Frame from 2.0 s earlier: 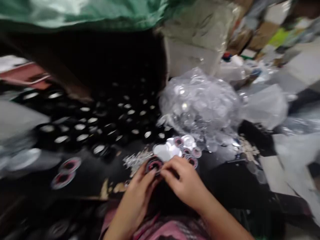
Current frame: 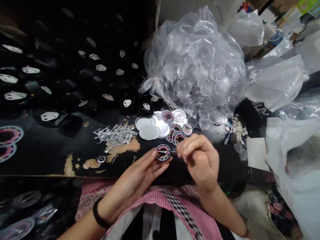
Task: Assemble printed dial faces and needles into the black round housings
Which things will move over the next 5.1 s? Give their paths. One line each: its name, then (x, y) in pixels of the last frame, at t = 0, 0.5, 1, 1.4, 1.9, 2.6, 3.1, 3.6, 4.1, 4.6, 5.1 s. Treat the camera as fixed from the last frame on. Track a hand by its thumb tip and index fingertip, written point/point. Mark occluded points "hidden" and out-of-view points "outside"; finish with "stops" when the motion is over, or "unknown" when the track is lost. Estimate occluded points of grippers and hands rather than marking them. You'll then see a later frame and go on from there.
black round housing: (163, 153) (163, 153) (163, 154) (161, 148) (153, 150) (158, 148) (150, 153) hidden hidden hidden hidden
printed dial face: (163, 152) (163, 152) (163, 153) (161, 147) (153, 149) (158, 147) hidden hidden hidden hidden hidden
white gauge needle: (162, 152) (162, 152) (162, 153) (160, 147) (159, 147) (158, 147) hidden hidden hidden hidden hidden
clear plastic cover: hidden hidden hidden hidden hidden (159, 147) (150, 155) hidden hidden hidden hidden
black round housing: (53, 118) (53, 118) (53, 118) (53, 118) (53, 118) (53, 118) (53, 118) (53, 118) (86, 146) (129, 136) (130, 141)
printed dial face: hidden hidden hidden hidden hidden hidden hidden hidden (147, 131) (149, 130) (148, 141)
slim metal tapping tool: (180, 151) (178, 160) (225, 140) stops
left hand: (159, 150)/(163, 150) (160, 152)/(162, 150) (157, 149)/(163, 150) (156, 144)/(161, 139) (152, 149)/(155, 143) (153, 142)/(160, 140) (158, 159)/(155, 145) (39, 133)/(18, 118) (89, 143)/(88, 135) (114, 132)/(131, 125) (121, 136)/(133, 129)
right hand: (193, 148)/(189, 154) (167, 174)/(171, 185) (234, 136)/(230, 135) (185, 147)/(180, 145) (158, 147)/(158, 150) (168, 142)/(161, 136) (151, 135)/(153, 149) (118, 160)/(119, 166) (149, 132)/(149, 124) (156, 133)/(150, 127) (149, 141)/(148, 133)

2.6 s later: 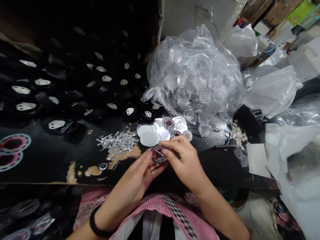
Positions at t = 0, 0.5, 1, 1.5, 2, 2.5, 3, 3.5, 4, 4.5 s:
black round housing: (159, 155) (151, 160) hidden hidden hidden hidden hidden hidden hidden hidden
clear plastic cover: (160, 153) (151, 162) hidden hidden hidden hidden hidden hidden hidden hidden
black round housing: (59, 126) (59, 126) (59, 126) (91, 153) (132, 143) (132, 148) (139, 150) (137, 164) (105, 152) (96, 155)
printed dial face: hidden hidden hidden (149, 138) (151, 137) (150, 148) (144, 152) (138, 166) (105, 151) (95, 155)
left hand: (154, 148)/(161, 146) (159, 166)/(157, 152) (48, 141)/(30, 127) (94, 151)/(92, 142) (118, 139)/(134, 132) (124, 143)/(135, 135) (136, 152)/(141, 142) (137, 165)/(139, 155) (107, 150)/(109, 146) (96, 154)/(97, 150)
right hand: (169, 149)/(162, 142) (153, 142)/(155, 156) (121, 167)/(122, 173) (151, 139)/(151, 130) (158, 139)/(152, 134) (151, 147)/(150, 140) (146, 146)/(150, 146) (143, 159)/(145, 156) (132, 143)/(137, 143) (135, 143)/(138, 145)

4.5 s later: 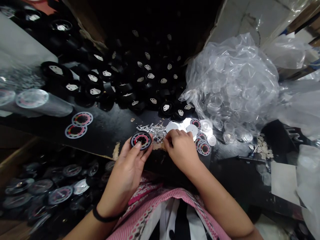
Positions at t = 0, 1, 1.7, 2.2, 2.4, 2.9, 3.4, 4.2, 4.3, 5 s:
black round housing: (141, 141) (148, 143) (168, 145) (168, 149) (163, 148) (185, 156) (186, 156) (184, 151) (188, 149) (184, 152)
printed dial face: (141, 141) (148, 142) (169, 146) (169, 153) (164, 147) (185, 155) (186, 156) (184, 151) (188, 148) (183, 152)
white gauge needle: hidden (162, 143) (171, 148) (170, 153) (165, 148) (184, 155) (185, 155) (183, 151) (187, 148) (185, 152)
slim metal tapping tool: (249, 159) (249, 159) (249, 159) (249, 159) (219, 153) (202, 156) (218, 156) (249, 157) stops
left hand: (143, 140)/(142, 137) (150, 142)/(152, 136) (171, 148)/(168, 140) (171, 154)/(167, 143) (167, 148)/(166, 143) (182, 151)/(186, 153) (183, 153)/(185, 153) (179, 146)/(183, 144) (184, 146)/(186, 143) (183, 150)/(183, 148)
right hand: (167, 138)/(168, 139) (162, 145)/(166, 144) (174, 148)/(174, 152) (172, 154)/(179, 162) (230, 149)/(229, 157) (226, 155)/(224, 159) unknown

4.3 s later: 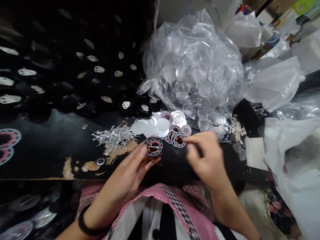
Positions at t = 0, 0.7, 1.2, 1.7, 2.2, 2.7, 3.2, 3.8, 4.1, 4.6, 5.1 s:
black round housing: (154, 147) (149, 152) (147, 156) (147, 150) (146, 144) (144, 153) hidden hidden hidden hidden hidden
printed dial face: (154, 147) (148, 152) (147, 156) (147, 150) (146, 145) hidden hidden hidden hidden hidden hidden
white gauge needle: (153, 147) (150, 152) (148, 156) (147, 150) hidden hidden hidden hidden hidden hidden hidden
clear plastic cover: hidden hidden (180, 120) (189, 119) (147, 142) (145, 155) hidden hidden hidden hidden hidden
black round housing: (145, 109) (145, 109) (145, 109) (145, 109) (145, 109) (145, 109) (144, 109) (111, 156) (102, 152) (125, 144) (130, 146)
printed dial face: hidden hidden hidden hidden hidden hidden hidden (137, 129) (140, 122) (139, 140) (135, 146)
left hand: (146, 146)/(152, 141) (145, 151)/(150, 147) (151, 153)/(151, 150) (144, 147)/(149, 146) (142, 136)/(151, 135) (151, 153)/(150, 140) unknown
right hand: (192, 144)/(187, 142) (149, 151)/(150, 153) (177, 119)/(176, 113) (187, 121)/(183, 118) (157, 139)/(148, 131) (146, 132)/(146, 146) (143, 117)/(146, 101) (136, 134)/(136, 121) (140, 125)/(139, 125) (140, 134)/(141, 130) (135, 141)/(145, 140)

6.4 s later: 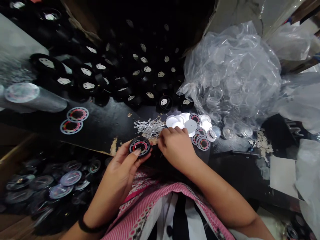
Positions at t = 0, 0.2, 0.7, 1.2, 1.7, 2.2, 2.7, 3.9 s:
black round housing: (140, 147) (139, 141) (148, 136) (159, 137) (167, 140) (164, 145) (174, 146) hidden
printed dial face: (140, 147) (140, 141) (147, 137) (158, 137) (166, 142) (163, 151) (168, 146) hidden
white gauge needle: hidden hidden (165, 137) (167, 143) (167, 145) (164, 151) (169, 147) hidden
slim metal tapping tool: (243, 153) (243, 153) (243, 153) (243, 153) (243, 153) (243, 153) (242, 151) (182, 151)
left hand: (141, 146)/(141, 141) (142, 140)/(143, 135) (148, 136)/(151, 132) (158, 137)/(156, 129) (171, 143)/(167, 136) (165, 152)/(164, 141) (170, 145)/(168, 140) unknown
right hand: (161, 137)/(163, 137) (159, 135)/(161, 136) (166, 139)/(168, 138) (168, 142)/(169, 146) (171, 144)/(171, 149) (169, 151)/(174, 159) (246, 146)/(238, 147) (192, 150)/(190, 157)

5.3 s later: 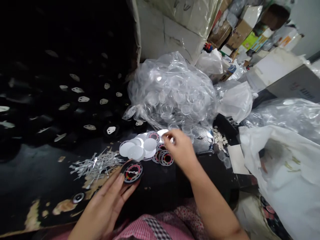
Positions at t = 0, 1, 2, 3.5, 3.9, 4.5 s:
black round housing: (132, 172) (135, 179) outside hidden hidden hidden
printed dial face: (133, 173) (135, 181) hidden hidden hidden hidden
clear plastic cover: (169, 139) (135, 180) hidden hidden hidden hidden
black round housing: hidden hidden hidden (100, 179) (104, 172) (121, 173)
printed dial face: hidden hidden hidden (137, 151) (129, 168) (126, 174)
left hand: (126, 173)/(130, 165) (137, 180)/(141, 161) outside/(36, 237) (87, 175)/(108, 166) (87, 168)/(108, 158) (118, 176)/(124, 163)
right hand: (160, 142)/(160, 141) (137, 156)/(139, 169) (108, 176)/(109, 183) (141, 149)/(137, 149) (130, 167)/(127, 158) (124, 170)/(134, 164)

